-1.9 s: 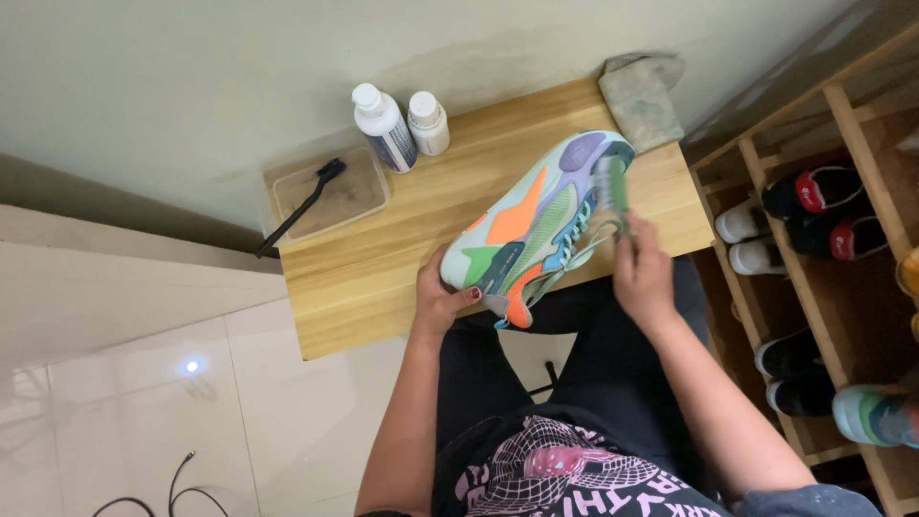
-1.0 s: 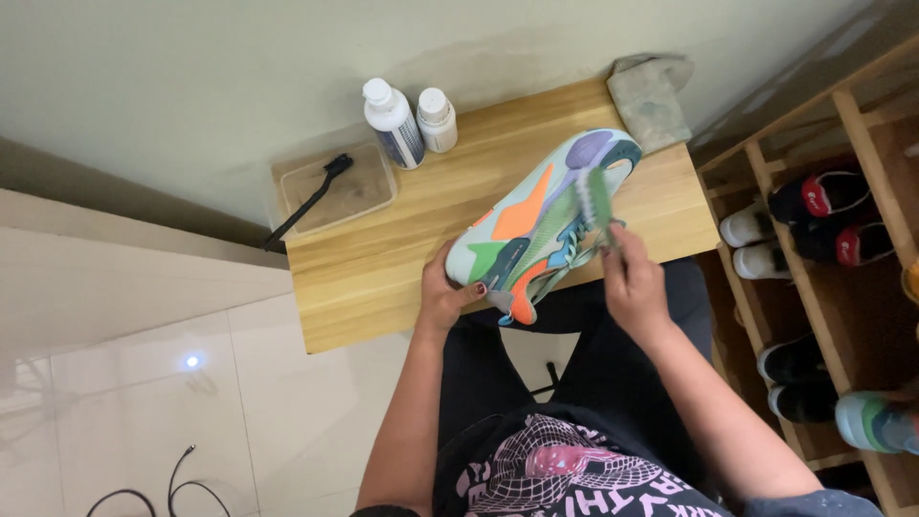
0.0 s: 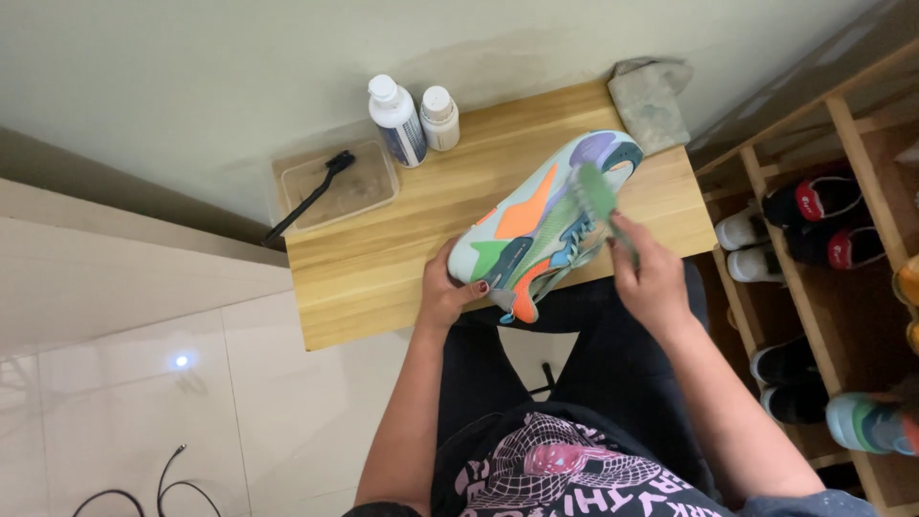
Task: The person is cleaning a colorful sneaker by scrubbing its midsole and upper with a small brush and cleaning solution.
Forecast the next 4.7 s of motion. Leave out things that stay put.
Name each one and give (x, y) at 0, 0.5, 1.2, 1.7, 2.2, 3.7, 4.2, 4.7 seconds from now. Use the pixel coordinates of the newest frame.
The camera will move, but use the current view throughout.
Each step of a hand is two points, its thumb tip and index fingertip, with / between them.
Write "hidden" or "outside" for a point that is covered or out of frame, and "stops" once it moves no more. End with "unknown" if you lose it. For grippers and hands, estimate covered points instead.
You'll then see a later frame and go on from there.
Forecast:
green scrub brush: (600, 200) (618, 189) (646, 166) (620, 181) (660, 169) (654, 180) (643, 190) (632, 194)
right hand: (609, 246)/(607, 220) (623, 237)/(623, 212) (653, 211)/(653, 183) (630, 226)/(628, 202) (675, 208)/(670, 190) (669, 227)/(668, 199) (666, 235)/(663, 206) (644, 238)/(643, 211)

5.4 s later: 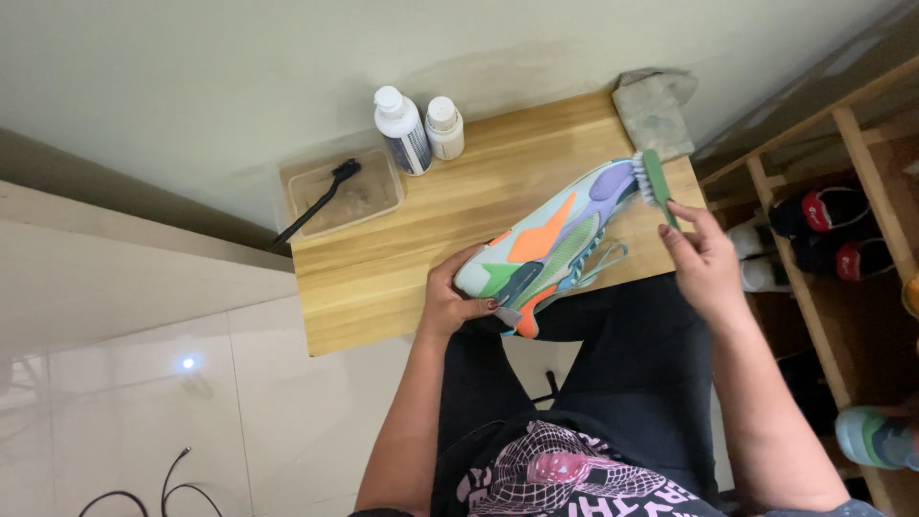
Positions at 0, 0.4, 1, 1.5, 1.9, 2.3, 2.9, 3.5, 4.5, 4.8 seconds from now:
green scrub brush: (656, 185) (662, 186) (631, 195) (607, 209) (627, 202) (611, 213) (537, 235) (355, 203) (360, 181) (354, 185)
left hand: (505, 307)/(486, 247) (507, 309)/(489, 246) (509, 309)/(490, 246) (508, 304)/(488, 243) (507, 306)/(487, 245) (507, 307)/(487, 245) (509, 299)/(502, 288) (336, 244)/(345, 241) (332, 202)/(347, 198) (327, 207)/(337, 199)
right hand: (666, 227)/(664, 201) (674, 230)/(673, 207) (632, 242)/(635, 218) (615, 255)/(617, 227) (626, 250)/(630, 226) (625, 254)/(626, 232) (560, 292)/(549, 261) (538, 325)/(528, 314) (596, 288)/(594, 276) (596, 289)/(594, 277)

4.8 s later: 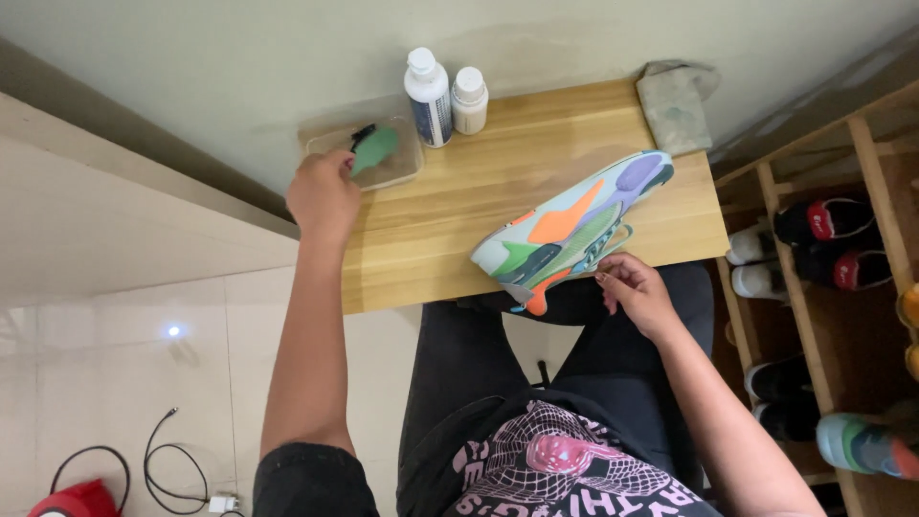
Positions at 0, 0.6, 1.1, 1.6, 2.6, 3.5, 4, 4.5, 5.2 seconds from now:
green scrub brush: (370, 152) (366, 174) (502, 270) (498, 267) (508, 245) (536, 262) (520, 238) (535, 260) (518, 242)
left hand: (341, 172)/(352, 165) (351, 216)/(348, 193) (476, 296)/(478, 282) (469, 290)/(474, 278) (477, 264)/(483, 254) (502, 277)/(511, 270) (488, 258)/(497, 248) (502, 276)/(512, 271) (485, 260)/(493, 260)
right hand: (601, 277)/(600, 265) (602, 276)/(601, 266) (593, 285)/(598, 276) (534, 314)/(539, 295) (527, 311)/(524, 301) stops

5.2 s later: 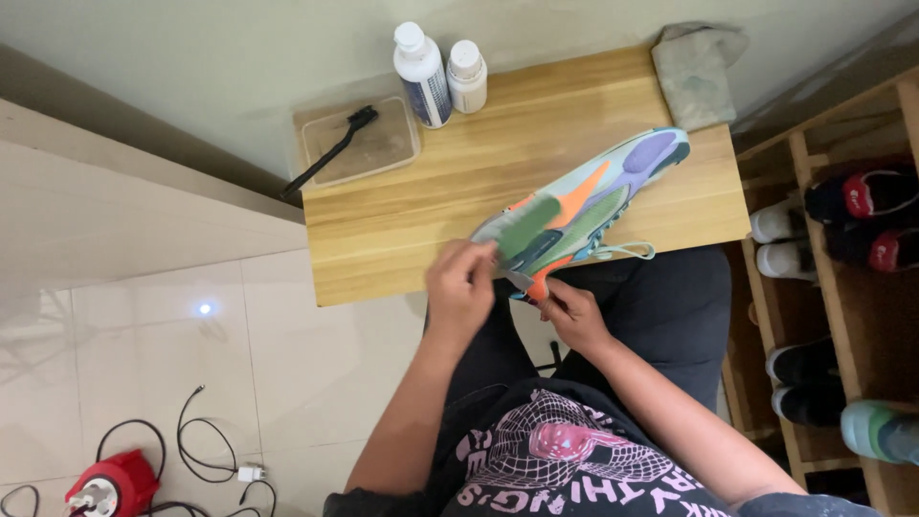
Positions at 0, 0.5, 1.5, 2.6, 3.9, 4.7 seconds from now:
green scrub brush: (523, 231) (545, 243) (521, 233) (536, 261) (526, 268) (512, 269)
left hand: (488, 250)/(497, 250) (513, 258)/(514, 266) (490, 251)/(495, 260) (503, 276)/(505, 286) (494, 283)/(496, 289) (478, 284)/(485, 289)

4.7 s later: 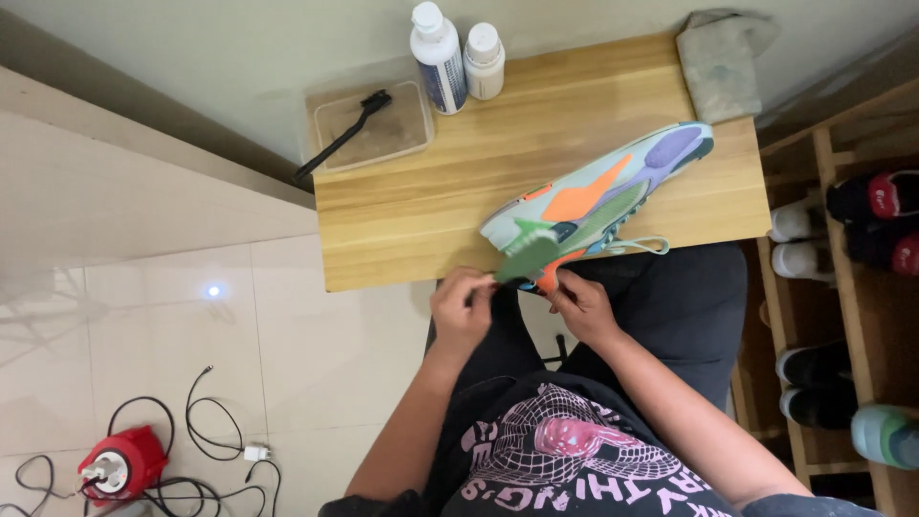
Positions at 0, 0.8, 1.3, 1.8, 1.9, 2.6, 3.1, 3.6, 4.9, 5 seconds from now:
green scrub brush: (523, 261) (516, 243) (493, 233) (488, 238) (509, 253) (485, 240) (510, 236) (551, 242) (527, 220) (555, 237)
left hand: (487, 276)/(494, 281) (482, 262)/(488, 266) (462, 252)/(466, 258) (463, 257)/(464, 263) (478, 267)/(482, 272) (459, 263)/(460, 266) (474, 255)/(480, 259) (517, 257)/(521, 260) (498, 244)/(504, 250) (520, 255)/(524, 258)

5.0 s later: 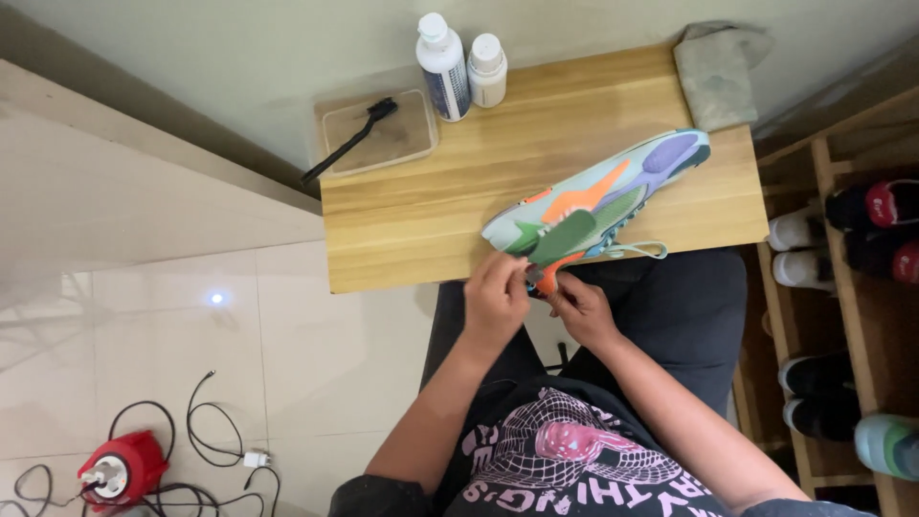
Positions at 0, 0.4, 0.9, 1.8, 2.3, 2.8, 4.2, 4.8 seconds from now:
green scrub brush: (557, 241) (542, 231) (550, 227) (595, 197) (588, 207) (588, 208) (647, 187) (659, 200)
left hand: (522, 259)/(526, 262) (502, 249)/(509, 255) (518, 267)/(525, 258) (407, 283)/(355, 221) unknown
right hand: (547, 289)/(541, 281) (546, 290)/(541, 281) (559, 298)/(555, 291) (599, 231)/(592, 241) (608, 233)/(602, 253) (609, 232)/(603, 252) (654, 223)/(665, 218) (665, 232)/(673, 231)

